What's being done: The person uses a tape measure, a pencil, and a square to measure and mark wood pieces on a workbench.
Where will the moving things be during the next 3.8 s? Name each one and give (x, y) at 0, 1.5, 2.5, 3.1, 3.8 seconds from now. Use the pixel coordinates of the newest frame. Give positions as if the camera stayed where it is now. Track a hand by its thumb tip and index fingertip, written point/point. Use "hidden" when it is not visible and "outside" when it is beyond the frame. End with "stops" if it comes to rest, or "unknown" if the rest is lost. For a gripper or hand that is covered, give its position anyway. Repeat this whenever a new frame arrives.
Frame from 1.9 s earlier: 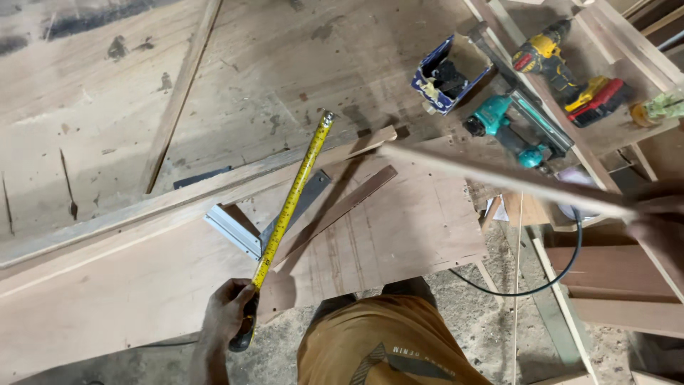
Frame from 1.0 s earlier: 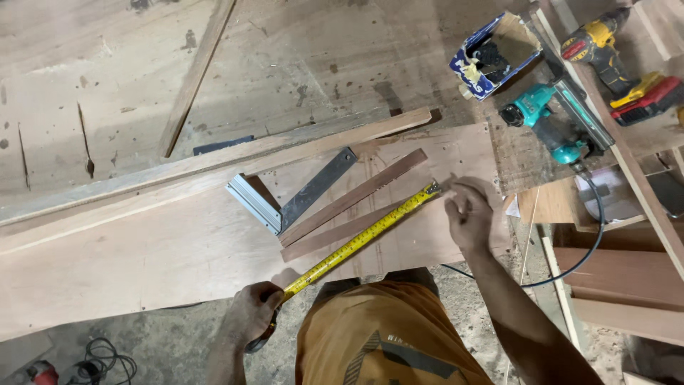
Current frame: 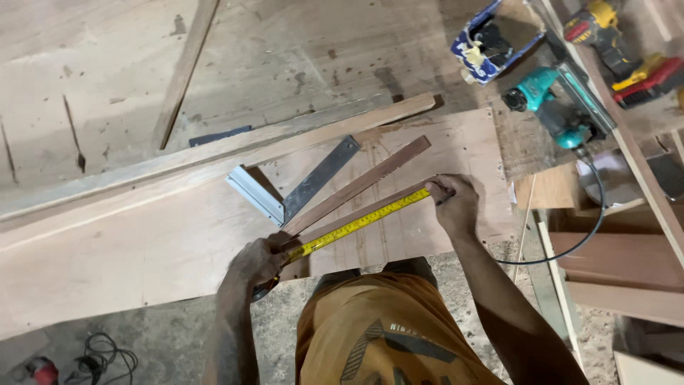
yellow and black tape measure: (265, 282) (263, 279) (260, 279) (260, 281) (291, 270)
dark pencil: (445, 195) (374, 197) (376, 200) (378, 202) (455, 320)
short reddish wood strip: (363, 212) (350, 222) (348, 220) (350, 220) (389, 207)
left hand: (293, 257)/(292, 256) (287, 258)/(291, 242) (286, 259)/(293, 245) (290, 260)/(294, 247) (314, 241)/(314, 243)
right hand: (426, 183)/(436, 177) (338, 220)/(344, 212) (344, 219)/(350, 215) (345, 214)/(351, 211) (438, 304)/(426, 298)

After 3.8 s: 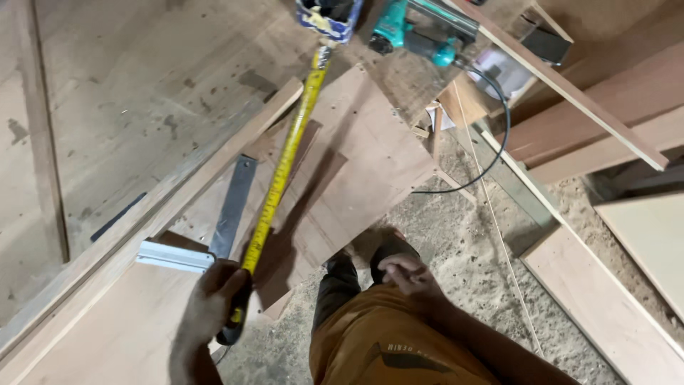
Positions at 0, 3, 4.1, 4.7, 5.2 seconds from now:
yellow and black tape measure: (234, 312) (438, 278) (196, 334) stops
dark pencil: (411, 273) hidden (333, 278) (347, 244) (358, 216)
short reddish wood strip: (308, 209) (308, 209) (308, 209) (308, 209) (291, 201)
short reddish wood strip: hidden (467, 235) (283, 194) (294, 213) (309, 213)
short reddish wood strip: hidden (481, 224) (340, 212) (312, 216) (322, 227)
left hand: (244, 274)/(247, 275) (423, 262)/(425, 263) (249, 272)/(244, 256) (272, 293)/(262, 272) (267, 268)/(264, 256)
right hand: (390, 267)/(379, 267) (460, 251)/(460, 251) (307, 293)/(311, 287) (310, 238)/(317, 235) (329, 221)/(334, 222)

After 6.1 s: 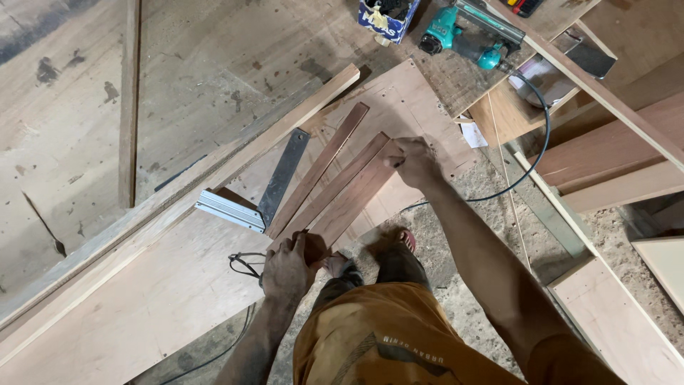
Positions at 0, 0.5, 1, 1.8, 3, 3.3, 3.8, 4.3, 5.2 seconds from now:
yellow and black tape measure: (263, 280) (263, 280) (263, 280) (327, 321) (277, 310) stops
dark pencil: (392, 190) (404, 172) (406, 175) (365, 279) (418, 176) (424, 182) (350, 203) stops
short reddish wood strip: (347, 197) (347, 202) (346, 203) (338, 208) (336, 206) (335, 210) (327, 216) stops
short reddish wood strip: (356, 205) (355, 211) (353, 212) (347, 218) (343, 214) (342, 217) (334, 223) stops
left hand: (322, 267)/(302, 236) (313, 264)/(300, 233) (312, 266)/(301, 233) (367, 305)/(324, 223) (308, 266)/(296, 266) (309, 263)/(297, 260) (306, 265)/(289, 263) (306, 266)/(285, 270) (305, 267)/(285, 271)
right hand: (389, 156)/(393, 140) (391, 168)/(398, 154) (395, 173)/(400, 163) (338, 284)/(341, 280) (408, 172)/(410, 173) (397, 164)/(385, 163) (339, 227)/(333, 222) stops

